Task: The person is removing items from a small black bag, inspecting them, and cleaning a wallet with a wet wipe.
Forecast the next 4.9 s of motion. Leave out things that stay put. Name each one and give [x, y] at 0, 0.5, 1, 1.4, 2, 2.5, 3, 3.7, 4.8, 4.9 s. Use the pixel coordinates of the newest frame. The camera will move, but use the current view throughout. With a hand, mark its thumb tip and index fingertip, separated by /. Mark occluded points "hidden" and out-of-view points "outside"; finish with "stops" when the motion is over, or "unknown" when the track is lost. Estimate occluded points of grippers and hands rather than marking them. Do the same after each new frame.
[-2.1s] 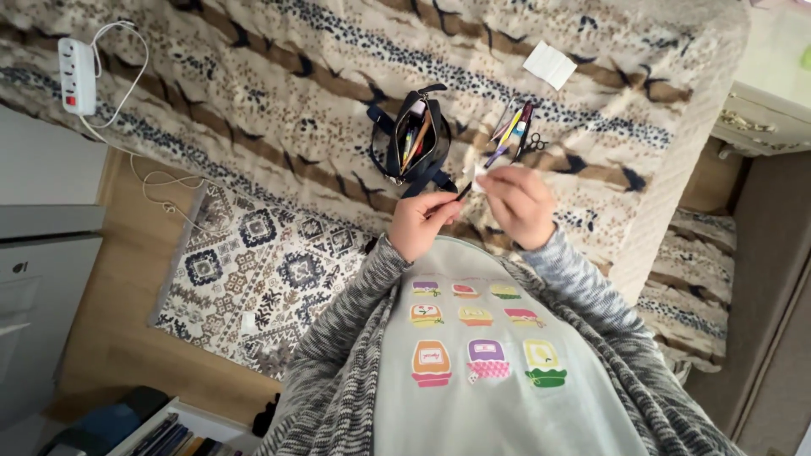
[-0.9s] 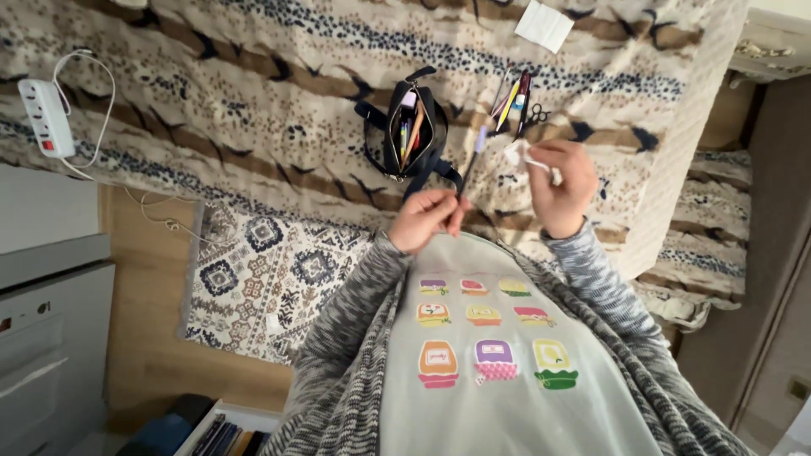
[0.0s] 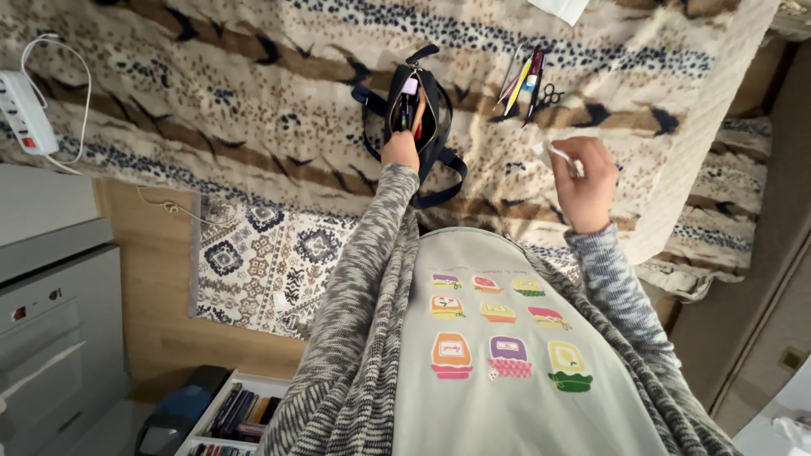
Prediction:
white wet wipe: [550, 152] hidden hidden hidden [499, 227] [479, 241] [538, 189] [540, 168] hidden hidden
yellow and white pen: [517, 87] [517, 87] [524, 95] [524, 106] [488, 177] [465, 267] [373, 131] hidden hidden hidden
pink pen: [508, 86] [508, 86] [508, 86] [508, 86] [508, 86] [508, 86] [508, 86] [508, 86] [505, 116] [500, 130]
left hand: [411, 140]/[406, 142] [408, 175]/[405, 166] [426, 190]/[422, 180] [423, 184]/[420, 173] [471, 186]/[483, 173] [475, 242]/[477, 227] [376, 140]/[375, 138] [419, 148]/[415, 127] [438, 160]/[440, 144] [466, 157]/[463, 132]
right hand: [557, 150]/[558, 147] [521, 109]/[522, 111] [512, 115]/[520, 120] [521, 120]/[526, 130] [492, 190]/[472, 193] [490, 236]/[500, 238] [539, 180]/[551, 178] [548, 174]/[547, 170] [503, 126]/[505, 128] [502, 152]/[505, 147]

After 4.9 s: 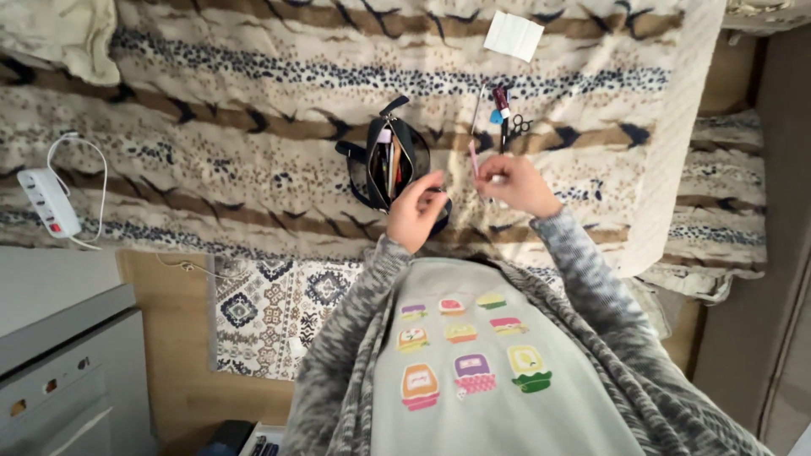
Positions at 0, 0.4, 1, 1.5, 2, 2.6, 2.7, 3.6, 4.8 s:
white wet wipe: hidden [538, 226] [480, 332] [537, 324] [509, 337] [535, 313] [536, 308] [521, 277] hidden
pink pen: [475, 166] [443, 242] [457, 301] [462, 326] [476, 364] [376, 183] [378, 170] [385, 162] hidden
small black bag: [389, 163] [389, 163] [389, 163] [389, 163] [389, 163] [389, 163] [389, 163] [389, 163] [384, 185]
left hand: [443, 196]/[438, 174] [432, 250]/[436, 242] [441, 320]/[440, 310] [444, 348]/[435, 348] [448, 392]/[451, 398] [374, 210]/[371, 207] [379, 198]/[375, 194] [392, 187]/[395, 181] [375, 161]/[369, 147]
right hand: [478, 186]/[481, 181] [540, 226]/[537, 195] [491, 332]/[496, 340] [557, 305]/[567, 313] [521, 317]/[525, 324] [545, 293]/[546, 291] [546, 291]/[546, 289] [530, 263]/[526, 258] [509, 185]/[504, 183]

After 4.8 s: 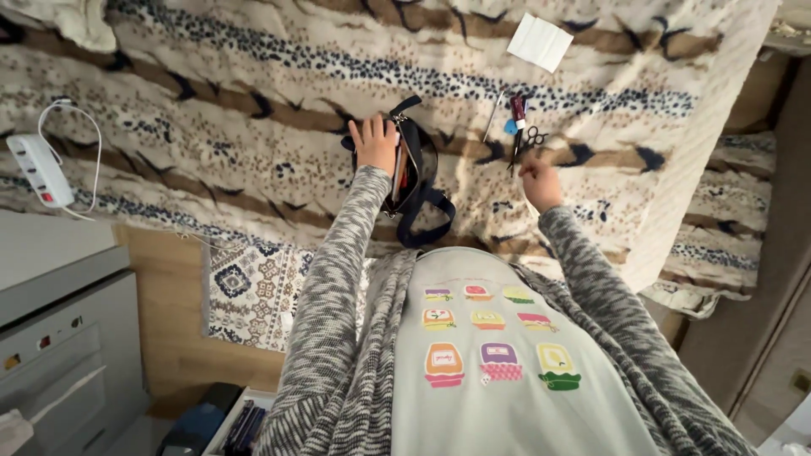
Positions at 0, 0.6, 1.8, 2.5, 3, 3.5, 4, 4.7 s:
white wet wipe: hidden [464, 149] [549, 261] [518, 330] [508, 319] [564, 281] [550, 307] hidden
foundation bottle with lilac cap: hidden [394, 130] [492, 236] [481, 276] [489, 285] [492, 275] [467, 249] [467, 192]
small black bag: [400, 162] [396, 159] [374, 206] stops
left hand: [394, 136]/[389, 122] [385, 132]/[377, 120] [475, 255]/[496, 240] [452, 285]/[479, 310] [483, 331]/[481, 292] [487, 300]/[475, 255] [445, 262]/[482, 273] [434, 199]/[423, 188]
right hand: [528, 173]/[523, 171] [401, 140]/[405, 128] [556, 236]/[532, 192] [499, 339]/[475, 341] [503, 348]/[476, 336] [521, 297]/[525, 294] [559, 288]/[543, 291] [468, 213]/[475, 189]

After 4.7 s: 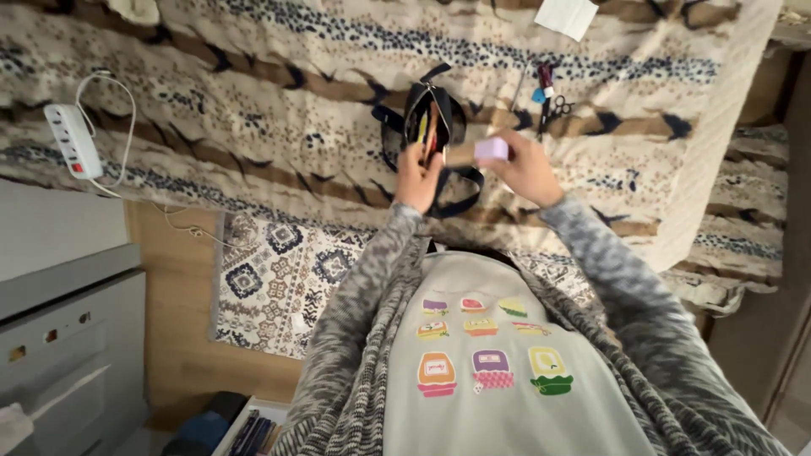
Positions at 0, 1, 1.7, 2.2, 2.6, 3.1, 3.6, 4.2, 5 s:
white wet wipe: hidden [501, 147] hidden hidden [513, 248] [481, 274] [494, 300] [499, 295] [482, 247]
foundation bottle with lilac cap: [478, 152] [464, 100] [409, 120] stops
maroon lip balm tube: [546, 79] [546, 79] [577, 71] [552, 101] [510, 198] [431, 302] [469, 345] [467, 384] [448, 366]
small black bag: [426, 128] [461, 126] [414, 151] stops
left hand: [444, 160]/[433, 151] [455, 128]/[448, 114] [416, 177]/[411, 166] [455, 186]/[453, 175] [511, 188]/[516, 183] [446, 221]/[459, 222] [422, 272]/[399, 266] [469, 279]/[441, 283] [442, 259]/[476, 253]
right hand: [478, 170]/[485, 146] [465, 104]/[468, 107] [567, 102]/[575, 101] [541, 121]/[548, 121] [497, 221]/[499, 206] [461, 245]/[463, 229] [485, 269]/[488, 254] [484, 273]/[495, 261] [475, 276]/[484, 261]

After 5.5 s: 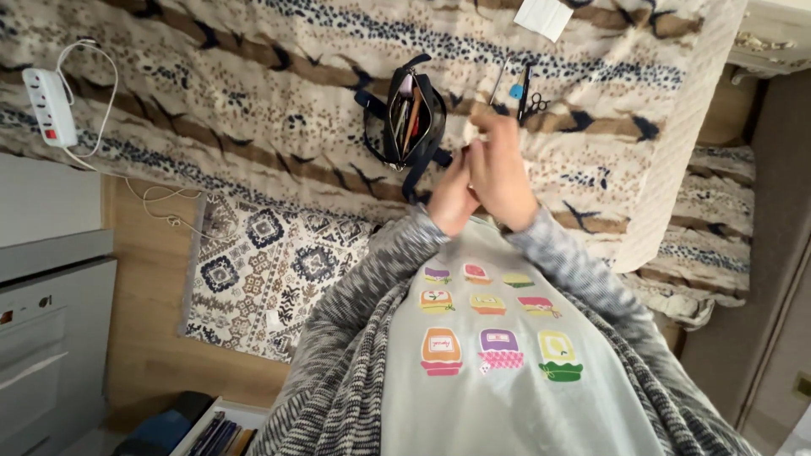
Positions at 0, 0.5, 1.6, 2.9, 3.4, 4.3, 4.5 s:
white wet wipe: [471, 133] hidden hidden hidden [492, 253] [506, 210] [473, 218]
thin makeup brush: [498, 80] [498, 80] [498, 80] [473, 156] [458, 175] [463, 228] [440, 223]
left hand: [461, 150]/[478, 139] [465, 192]/[474, 201] [427, 170]/[428, 159] [470, 154]/[475, 159] [447, 194]/[451, 191] [445, 256]/[438, 249] [437, 242]/[431, 235]
right hand: [485, 145]/[486, 119] [479, 184]/[469, 180] [482, 115]/[487, 110] [462, 190]/[465, 190] [489, 265]/[482, 246] [507, 236]/[493, 219] [481, 241]/[462, 223]

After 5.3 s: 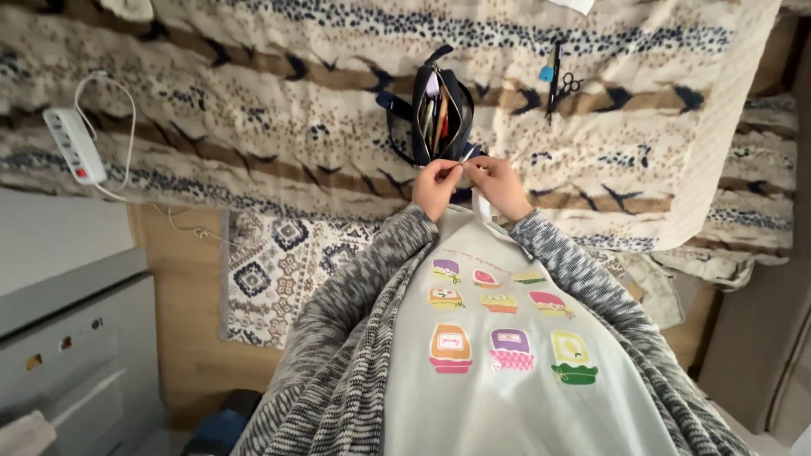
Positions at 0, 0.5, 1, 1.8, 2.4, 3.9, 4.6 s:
white wet wipe: [482, 205] [464, 166] [449, 158] [522, 199] hidden [546, 191] [505, 278]
dark brown wallet: hidden hidden hidden [477, 148] [492, 145] [478, 172] [462, 250]
key with blue head: [546, 73] [546, 73] [546, 73] [546, 73] hidden [554, 143] [494, 275]
small black bag: [437, 118] [444, 118] [444, 115] [424, 132] stops
left hand: [460, 168]/[459, 166] [440, 148]/[437, 137] [437, 140]/[431, 119] [482, 161]/[485, 114] [490, 156]/[486, 117] [454, 144]/[476, 140] [453, 209]/[504, 215]
right hand: [467, 167]/[463, 170] [454, 123]/[460, 132] [433, 123]/[447, 125] [499, 162]/[488, 156] [550, 86]/[559, 77] [563, 141]/[557, 139] [499, 259]/[497, 249]

